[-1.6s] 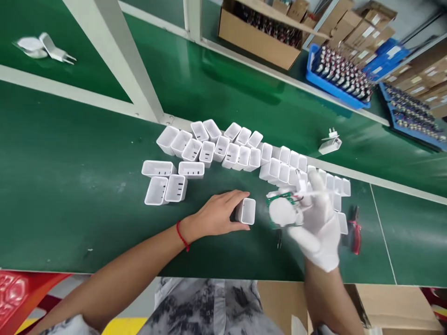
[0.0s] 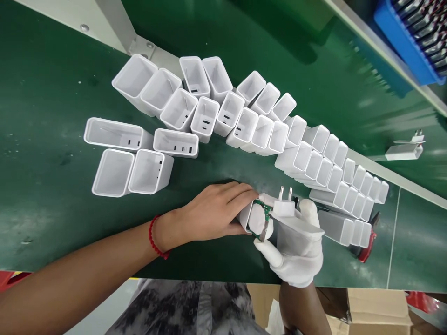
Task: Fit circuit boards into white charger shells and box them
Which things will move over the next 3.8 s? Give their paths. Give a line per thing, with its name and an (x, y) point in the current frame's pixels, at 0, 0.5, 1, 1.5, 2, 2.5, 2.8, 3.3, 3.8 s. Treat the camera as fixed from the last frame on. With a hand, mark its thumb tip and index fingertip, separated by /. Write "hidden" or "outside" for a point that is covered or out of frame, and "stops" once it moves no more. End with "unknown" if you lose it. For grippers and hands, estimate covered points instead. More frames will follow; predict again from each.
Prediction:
white charger shell: (247, 216) (247, 217) (250, 217) (246, 214) (245, 220) (251, 224) (246, 225) (246, 224) (245, 221)
circuit board with plug cap: (260, 220) (259, 220) (257, 216) (255, 212) (247, 211) (249, 218) (245, 216) stops
left hand: (253, 226)/(260, 199) (254, 227)/(260, 200) (252, 227)/(260, 198) (254, 239)/(265, 190) (246, 218)/(257, 188) (243, 221)/(281, 209) (249, 241)/(260, 210) (240, 236)/(256, 215) (232, 230)/(246, 226)
right hand: (258, 241)/(303, 198) (253, 242)/(276, 191) unknown

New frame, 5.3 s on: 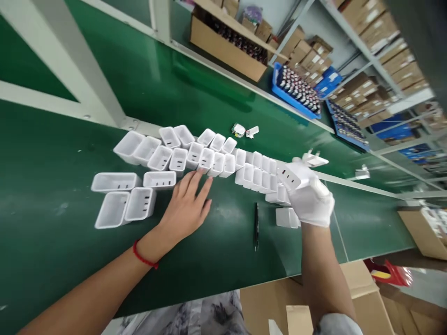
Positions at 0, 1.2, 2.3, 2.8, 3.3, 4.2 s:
white charger shell: (292, 176) hidden (245, 226) (237, 211) (226, 189) (226, 177)
white charger shell: (206, 160) (205, 179) (203, 183) (203, 183) hidden hidden
circuit board with plug cap: (239, 130) (239, 130) (239, 130) (301, 144) (286, 162) (241, 216)
black tweezers: (256, 226) (256, 226) (256, 226) (256, 226) (256, 226) (266, 249)
left hand: (208, 198)/(216, 178) (201, 193)/(216, 190) (241, 246)/(230, 194) unknown

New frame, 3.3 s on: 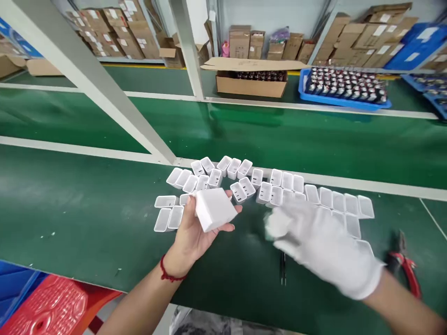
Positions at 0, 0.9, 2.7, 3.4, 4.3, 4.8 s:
white charger shell: (215, 208) (215, 198) (229, 196) (230, 196) stops
circuit board with plug cap: (308, 178) (248, 235) stops
black tweezers: (283, 267) (285, 280) (260, 263) hidden (260, 251) (255, 253)
left hand: (193, 193)/(220, 189) (197, 174)/(224, 185) (210, 175)/(231, 177) (212, 176)/(234, 180) (215, 178)/(235, 188) (215, 178)/(234, 182)

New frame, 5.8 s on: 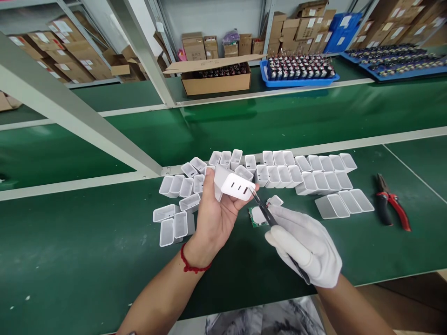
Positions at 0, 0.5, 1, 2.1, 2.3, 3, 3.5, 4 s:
white charger shell: (235, 184) (235, 183) (234, 185) (235, 184) (236, 185) (232, 181) (277, 211) (285, 227)
circuit board with plug cap: hidden hidden hidden hidden hidden hidden (276, 212) (283, 228)
black tweezers: (275, 225) (275, 225) (291, 222) (280, 232) (281, 232) (283, 232) (303, 226) hidden
left hand: (212, 167)/(229, 166) (214, 166)/(231, 167) (214, 167)/(232, 171) (213, 166)/(228, 167) (212, 167)/(228, 166) (207, 165)/(227, 168) (288, 236)/(271, 188) (293, 257)/(278, 194)
right hand: (276, 232)/(268, 231) (276, 231)/(266, 225) (289, 226)/(295, 222) (280, 235)/(280, 227) (278, 233)/(278, 224) (277, 232)/(280, 228) (310, 238)/(296, 226) (283, 250)/(289, 201)

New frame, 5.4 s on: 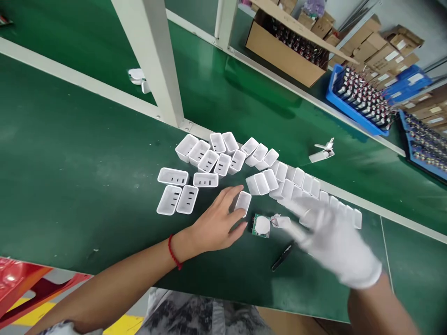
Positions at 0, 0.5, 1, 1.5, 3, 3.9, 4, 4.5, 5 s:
white charger shell: (242, 203) (248, 223) (245, 227) (245, 226) (248, 225) (251, 231) (250, 231) (251, 230) (261, 234)
circuit board with plug cap: (262, 225) (275, 236) (258, 230) (254, 227) (253, 228) (255, 228) (255, 228) (256, 228) (273, 221)
left hand: (242, 221)/(243, 217) (246, 235)/(253, 205) (248, 242)/(254, 214) (247, 243)/(255, 215) (251, 244)/(255, 214) (247, 240)/(254, 218) (247, 239)/(254, 218) (247, 235)/(251, 219) (249, 241)/(255, 218)
right hand: (285, 210)/(287, 193) (271, 246)/(280, 222) (263, 234)/(264, 218) (260, 231)/(266, 227) (259, 255)/(261, 238) (252, 237)/(257, 224) (251, 238)/(257, 226) (252, 238)/(258, 223) (272, 239)/(278, 223)

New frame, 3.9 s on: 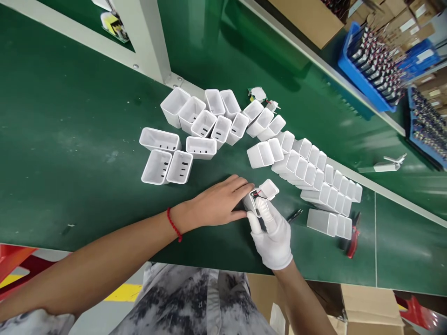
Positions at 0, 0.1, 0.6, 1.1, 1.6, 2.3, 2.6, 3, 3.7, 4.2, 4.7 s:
white charger shell: (254, 202) (253, 202) (253, 202) (266, 205) (321, 208) (372, 142) (365, 143) (390, 162) stops
circuit board with plug cap: (257, 201) (257, 201) (258, 201) (277, 193) hidden hidden hidden hidden hidden hidden hidden
white charger shell: (261, 154) (261, 154) (261, 154) (261, 154) (261, 154) (261, 154) (262, 153) (260, 172) (253, 198) (253, 203) (253, 204)
circuit board with plug cap: (258, 95) (258, 95) (258, 95) (258, 95) (258, 95) (258, 95) (258, 95) (369, 129) (305, 206) (270, 209) (262, 205)
left hand: (247, 214)/(256, 191) (248, 213)/(256, 191) (247, 208)/(252, 193) (250, 214)/(256, 191) (251, 208)/(255, 190) (248, 196)/(255, 176) (258, 176)/(265, 160) (253, 180)/(262, 169) (253, 217)/(251, 194) (254, 218)/(262, 193) (255, 217)/(261, 191)
right hand: (253, 211)/(260, 195) (251, 211)/(261, 197) (252, 212)/(261, 194) (274, 211)/(282, 195) (330, 215)/(324, 197) (362, 138)/(366, 138) (358, 142)/(366, 143) (322, 141)/(326, 141) (297, 216)/(301, 188) (278, 216)/(281, 200) (272, 208)/(277, 204)

